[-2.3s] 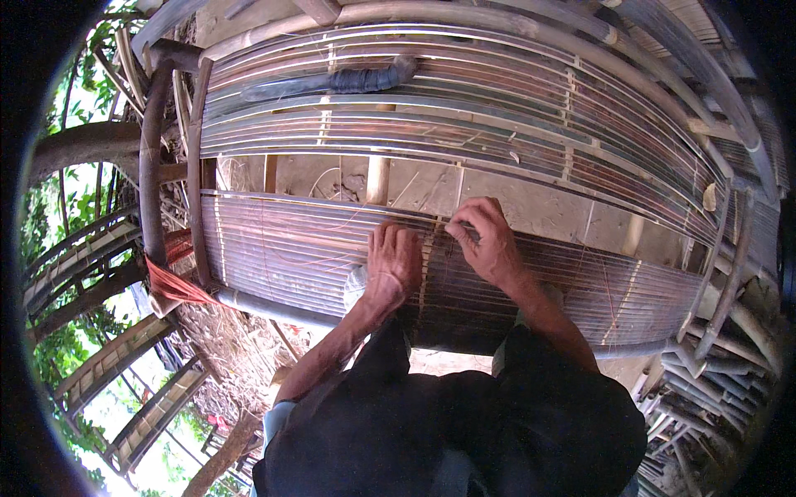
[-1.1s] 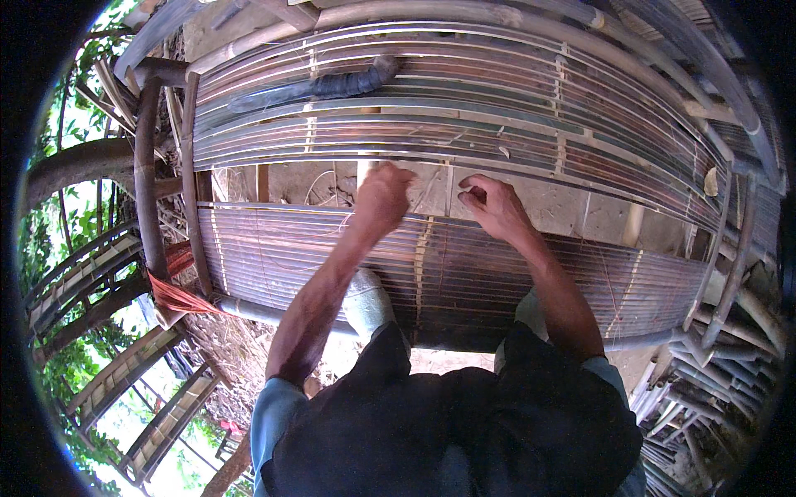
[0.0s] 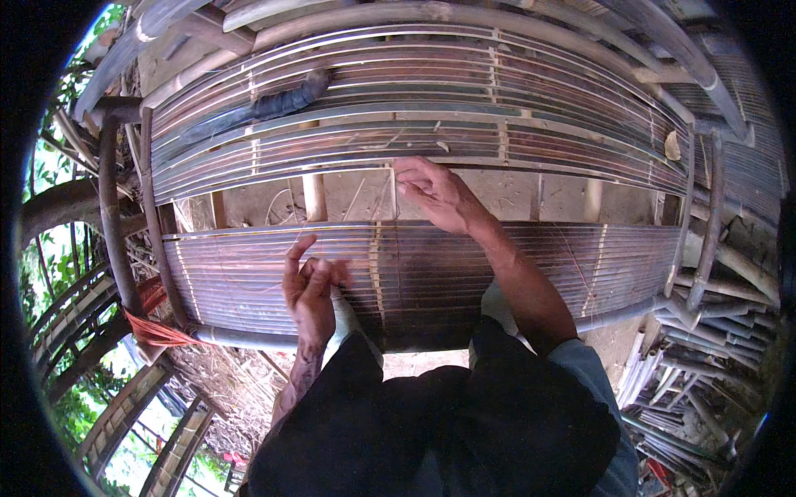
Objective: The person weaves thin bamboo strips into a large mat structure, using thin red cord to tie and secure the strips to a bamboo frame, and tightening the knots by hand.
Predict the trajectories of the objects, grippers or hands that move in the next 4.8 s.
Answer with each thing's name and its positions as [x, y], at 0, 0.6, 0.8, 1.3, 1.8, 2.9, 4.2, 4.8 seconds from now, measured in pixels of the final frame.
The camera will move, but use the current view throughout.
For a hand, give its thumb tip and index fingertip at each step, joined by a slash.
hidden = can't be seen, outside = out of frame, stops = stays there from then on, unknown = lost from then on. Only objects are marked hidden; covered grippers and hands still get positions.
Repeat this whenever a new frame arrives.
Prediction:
thin red cord: [396, 242] [397, 256] [394, 258] [362, 308] hidden hidden hidden hidden
thin red cord: [221, 278] [221, 278] [221, 278] hidden hidden hidden [248, 213] [228, 223]
left hand: [327, 261]/[314, 234] [362, 306]/[362, 304] [357, 307]/[360, 331] [352, 319]/[354, 342] [220, 272]/[213, 286] [233, 256]/[219, 263] [244, 202]/[242, 204] [232, 215]/[228, 199]
right hand: [407, 187]/[404, 173] [403, 208]/[404, 210] [397, 213]/[402, 203] [372, 294]/[386, 282] [404, 318]/[401, 314] [298, 233]/[305, 227] [259, 211]/[256, 208] [236, 216]/[233, 212]

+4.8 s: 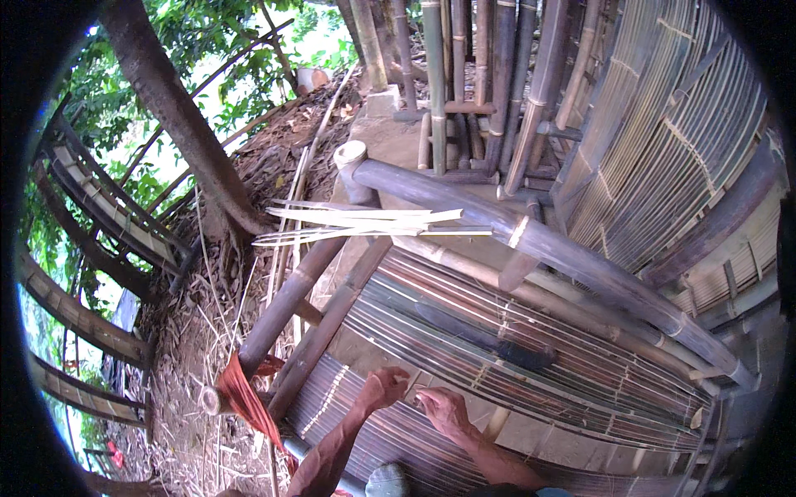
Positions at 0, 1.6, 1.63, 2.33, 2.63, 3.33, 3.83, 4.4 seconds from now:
machete with black handle: [483, 339] [483, 339] [483, 339] [483, 339] [483, 339] [483, 339] [473, 335] [662, 416]
thin red cord: [408, 395] [366, 409] [366, 408] [374, 412] hidden hidden hidden hidden
left hand: [403, 387]/[402, 371] [348, 395]/[355, 402] [352, 396]/[358, 402] [339, 406]/[342, 418] [332, 414]/[335, 410] [333, 412]/[334, 416] [383, 430]/[379, 435] [361, 405]/[351, 409]
right hand: [421, 396]/[420, 391] [389, 411]/[394, 401] [380, 417]/[386, 407] [458, 396]/[468, 372] [518, 369]/[534, 341] [650, 394]/[660, 385] [505, 361]/[506, 352] [629, 463]/[644, 457]

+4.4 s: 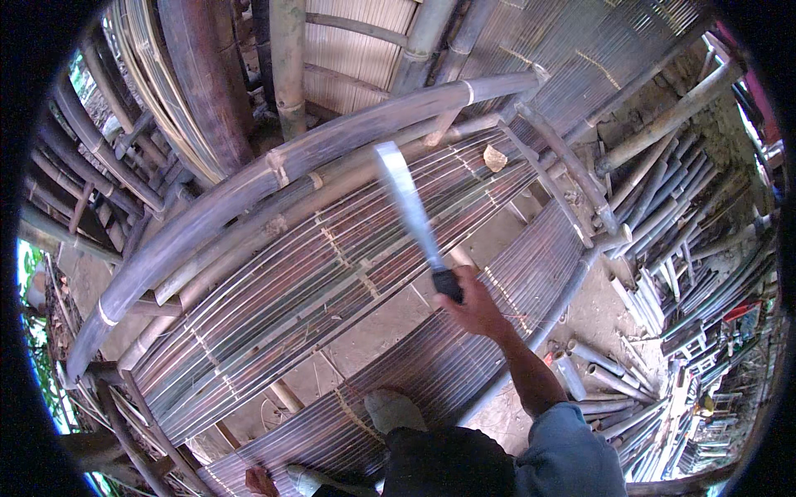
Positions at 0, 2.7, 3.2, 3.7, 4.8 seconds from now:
machete with black handle: [417, 221] [503, 186] [504, 185] [508, 172] [498, 186]
right hand: [437, 293]/[450, 269] [503, 198]/[509, 199] [501, 196]/[509, 192] [502, 188]/[507, 185] [486, 207]/[490, 201]

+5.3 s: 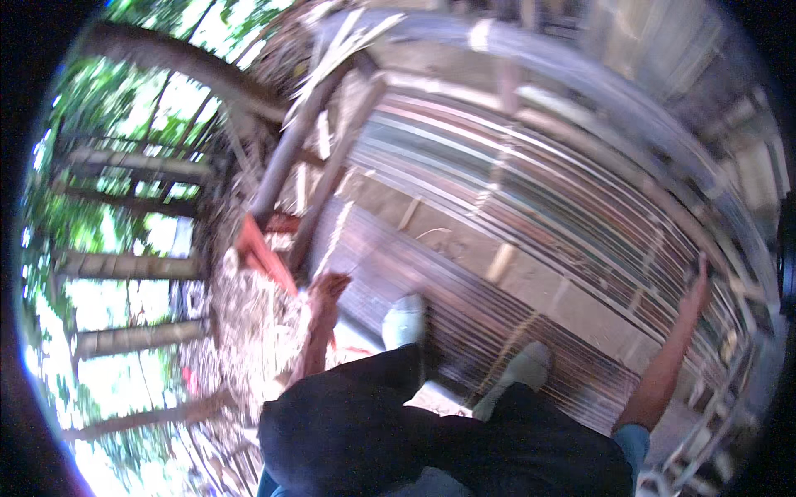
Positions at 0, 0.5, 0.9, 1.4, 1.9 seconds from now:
machete with black handle: [694, 271] [693, 283] [691, 295] [663, 248] [657, 250]
left hand: [329, 277]/[338, 278] [301, 295]/[307, 304] [311, 278]/[307, 288] [306, 284]/[300, 294] [300, 282]/[290, 288]
right hand: [703, 254]/[700, 261] [698, 262]/[707, 246] [678, 283]/[684, 292] [678, 259]/[677, 251] [668, 263]/[669, 255]

